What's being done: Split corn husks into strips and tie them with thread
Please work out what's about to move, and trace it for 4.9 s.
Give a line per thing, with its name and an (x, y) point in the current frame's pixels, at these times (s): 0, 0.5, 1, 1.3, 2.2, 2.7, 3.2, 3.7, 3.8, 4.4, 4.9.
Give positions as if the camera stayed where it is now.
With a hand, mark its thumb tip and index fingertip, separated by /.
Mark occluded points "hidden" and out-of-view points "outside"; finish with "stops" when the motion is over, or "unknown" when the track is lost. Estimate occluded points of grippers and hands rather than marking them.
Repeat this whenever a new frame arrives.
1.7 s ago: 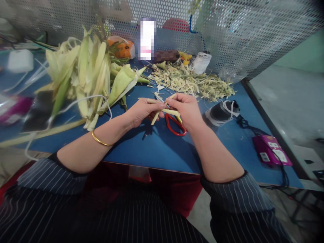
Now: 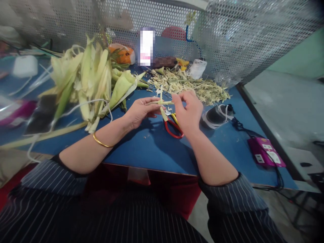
small knot of corn husk strips: (162, 105) (160, 103) (163, 111) (162, 112) (161, 113) stops
left hand: (164, 105)/(163, 101) (160, 103)/(158, 99) (164, 106)/(163, 112) (165, 108)/(165, 113) (164, 112)/(164, 116) stops
right hand: (171, 96)/(172, 105) (158, 107)/(161, 118) (162, 103)/(167, 110) (162, 103)/(169, 110) (163, 102)/(165, 110) stops

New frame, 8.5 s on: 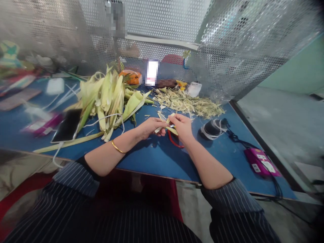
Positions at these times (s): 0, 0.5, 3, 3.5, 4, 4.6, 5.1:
small knot of corn husk strips: (167, 125) (167, 125) (164, 122) (164, 122) (161, 115) (165, 120) (164, 120)
left hand: (169, 125)/(169, 128) (169, 122)/(170, 127) (166, 122)/(166, 123) (166, 122)/(167, 123) (163, 115)/(163, 118) (166, 122)/(167, 123) (138, 108)/(132, 103)

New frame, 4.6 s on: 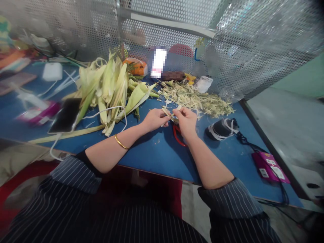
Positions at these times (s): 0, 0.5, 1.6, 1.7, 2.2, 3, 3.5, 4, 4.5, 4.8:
red and yellow handled scissors: (178, 133) (178, 133) (178, 133) (178, 133) (178, 133) (178, 133) (178, 133) (182, 129) (193, 116) (184, 113)
thin pale corn husk strip: hidden hidden (160, 110) (162, 108) (169, 109) (159, 119) (156, 119) (155, 117) (152, 112) (149, 109)
left hand: (172, 118)/(173, 119) (143, 100)/(136, 95) (158, 110)/(154, 110) (158, 107)/(156, 110) (166, 109)/(163, 113) (171, 111)/(170, 111) (165, 108)/(164, 110) (163, 105)/(162, 108) (159, 100)/(158, 104) (156, 96)/(156, 100)
right hand: (175, 110)/(177, 115) (175, 108)/(170, 112) (169, 115)/(170, 115) (169, 112)/(173, 108) (175, 115)/(172, 105) (176, 110)/(177, 113) (179, 107)/(182, 108) (180, 129)/(185, 123) (189, 118)/(188, 114) (174, 121)/(176, 111)

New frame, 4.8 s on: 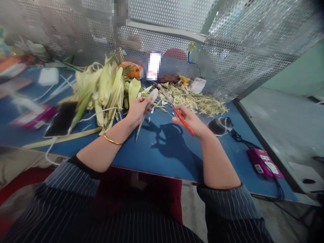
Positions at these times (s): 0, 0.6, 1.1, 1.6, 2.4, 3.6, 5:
red and yellow handled scissors: (177, 112) (174, 118) (178, 109) (172, 115) (172, 117) (193, 105) (190, 128)
thin pale corn husk strip: (145, 111) (148, 111) (152, 117) (157, 112) (153, 107) (151, 98) (149, 96)
left hand: (152, 98)/(151, 101) (158, 103)/(157, 105) (161, 99)/(160, 103) (156, 94)/(156, 97) unknown
right hand: (170, 121)/(172, 112) (166, 121)/(170, 120) (166, 112)/(171, 107) (162, 119)/(163, 112) (161, 119)/(164, 112) (186, 99)/(184, 103) (180, 130)/(181, 125)

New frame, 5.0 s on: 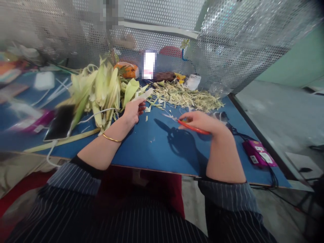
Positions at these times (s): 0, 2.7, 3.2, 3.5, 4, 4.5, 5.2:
red and yellow handled scissors: (185, 124) (204, 98) (200, 91) (192, 110) (183, 119) (182, 113) (187, 116)
thin pale corn husk strip: (145, 95) (152, 101) (150, 101) (152, 102) (150, 100) (158, 108) (165, 120)
left hand: (145, 99)/(145, 101) (152, 104)/(153, 105) (151, 104)/(153, 105) (153, 105)/(154, 106) (151, 104)/(152, 105) (158, 110)/(160, 112) (166, 117)/(166, 122)
right hand: (176, 127)/(178, 122) (200, 84)/(202, 94) (203, 87)/(205, 89) (194, 106)/(194, 103) (188, 121)/(181, 116) (185, 117)/(188, 113) (169, 112)/(169, 105)

